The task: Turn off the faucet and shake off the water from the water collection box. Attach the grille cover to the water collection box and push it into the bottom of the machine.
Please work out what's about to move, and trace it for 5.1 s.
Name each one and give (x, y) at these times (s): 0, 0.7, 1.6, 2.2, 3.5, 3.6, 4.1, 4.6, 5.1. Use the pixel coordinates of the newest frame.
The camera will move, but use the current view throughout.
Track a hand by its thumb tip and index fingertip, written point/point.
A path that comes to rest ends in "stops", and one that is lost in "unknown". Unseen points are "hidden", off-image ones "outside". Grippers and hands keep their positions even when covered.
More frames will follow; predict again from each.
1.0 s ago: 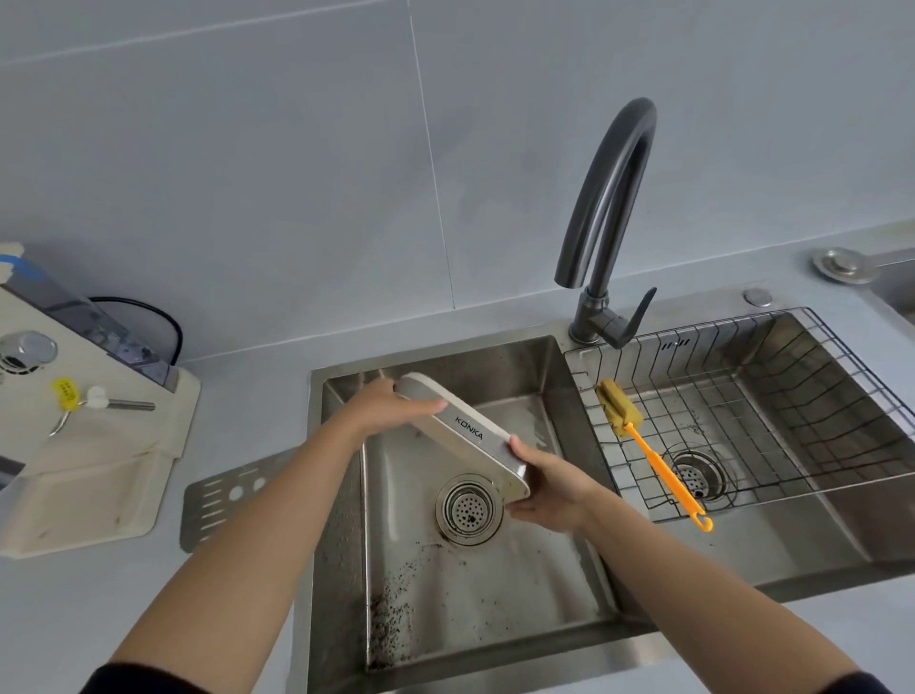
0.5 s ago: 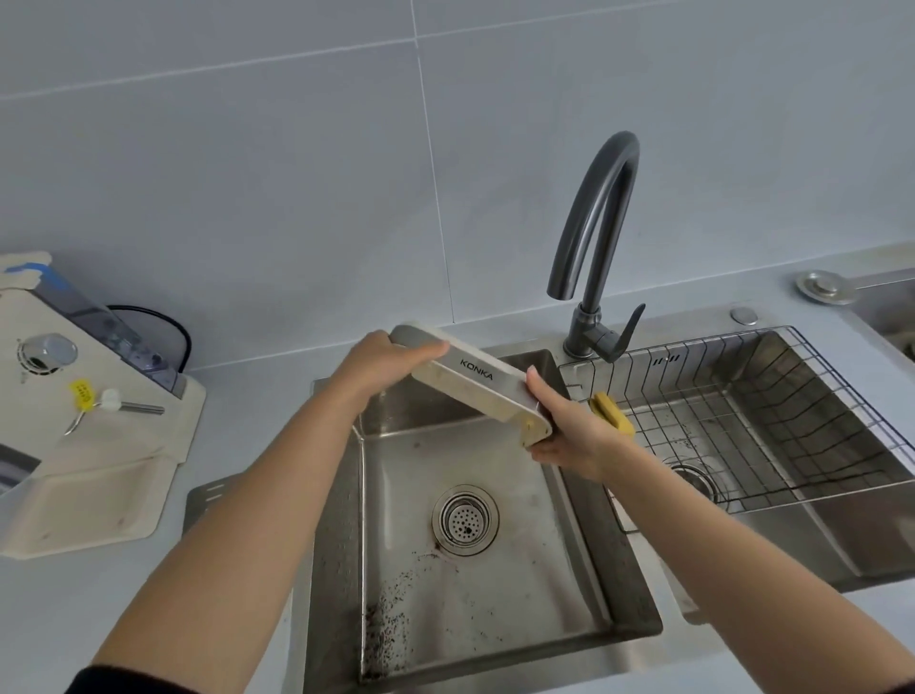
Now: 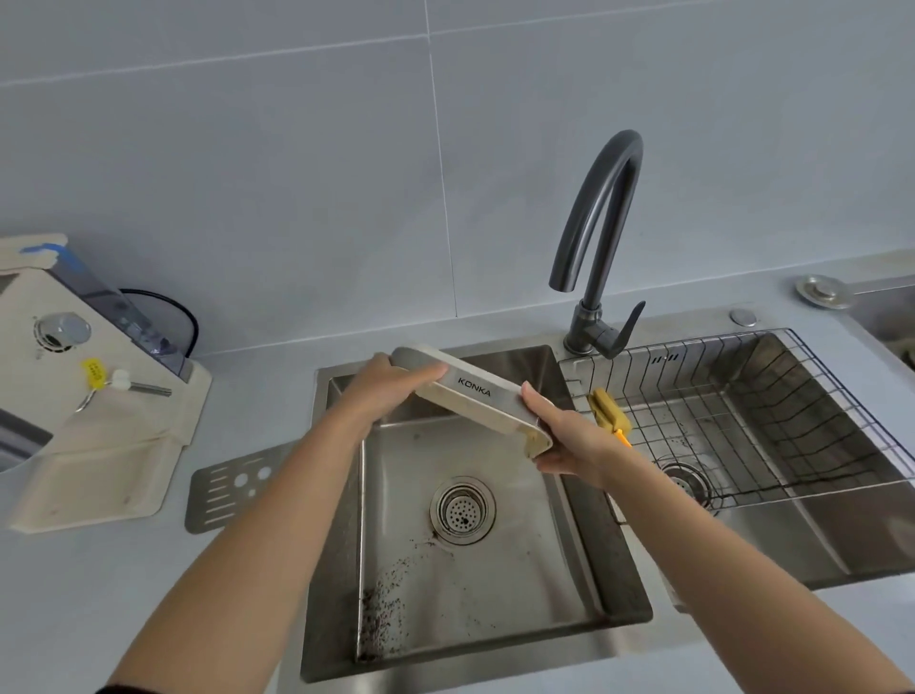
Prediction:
cream plastic water collection box: (473, 396) (476, 484) (449, 461) (268, 528) (185, 613) stops
slotted metal grille cover: (243, 485) (243, 485) (243, 485) (243, 485) (243, 485) (243, 485) (256, 484) (271, 479) (221, 472)
left hand: (445, 361)/(413, 365) (456, 460)/(435, 473) (417, 472)/(396, 447) (220, 614)/(182, 524) (145, 547)/(134, 489) (178, 519)/(182, 480) (241, 493)/(222, 442) (263, 492)/(252, 446) (195, 487)/(173, 443)
right hand: (519, 385)/(520, 436) (511, 461)/(515, 515) (495, 468)/(499, 466) (300, 604)/(320, 477) (247, 526)/(304, 478) (267, 498)/(318, 468) (287, 476)/(321, 467) (314, 471)/(322, 465) (270, 475)/(276, 472)

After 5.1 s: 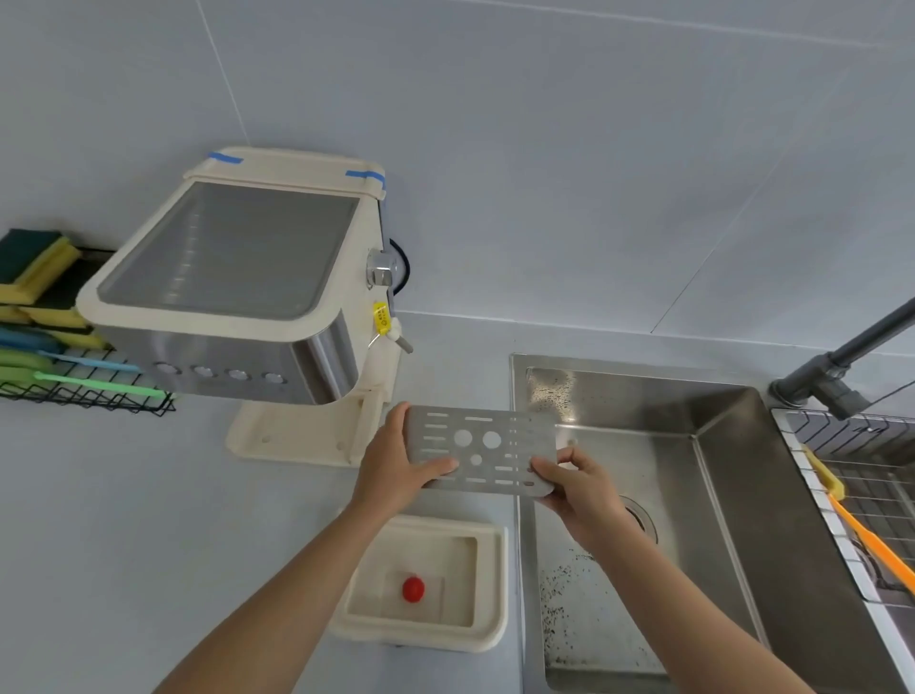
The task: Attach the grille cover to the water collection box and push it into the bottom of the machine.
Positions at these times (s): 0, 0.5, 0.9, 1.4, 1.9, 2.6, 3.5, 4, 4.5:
cream plastic water collection box: (419, 582) (419, 582) (419, 582) (419, 582) (414, 583) (399, 570) (276, 479) (291, 454) (301, 438)
slotted metal grille cover: (480, 451) (423, 564) (422, 577) (415, 580) (413, 577) (398, 567) (274, 476) (290, 451) (300, 435)
left hand: (457, 460)/(422, 406) (396, 573)/(348, 518) (393, 581)/(341, 531) (390, 582)/(330, 522) (383, 624)/(355, 542) (352, 645)/(326, 544) (226, 537)/(228, 456) (253, 501)/(244, 430) (263, 472)/(253, 402)
right hand: (528, 465)/(548, 466) (472, 575)/(490, 547) (464, 591)/(498, 571) (460, 592)/(502, 561) (445, 624)/(479, 548) (427, 649)/(468, 541) (291, 538)/(334, 455) (307, 507)/(345, 432) (325, 479)/(357, 427)

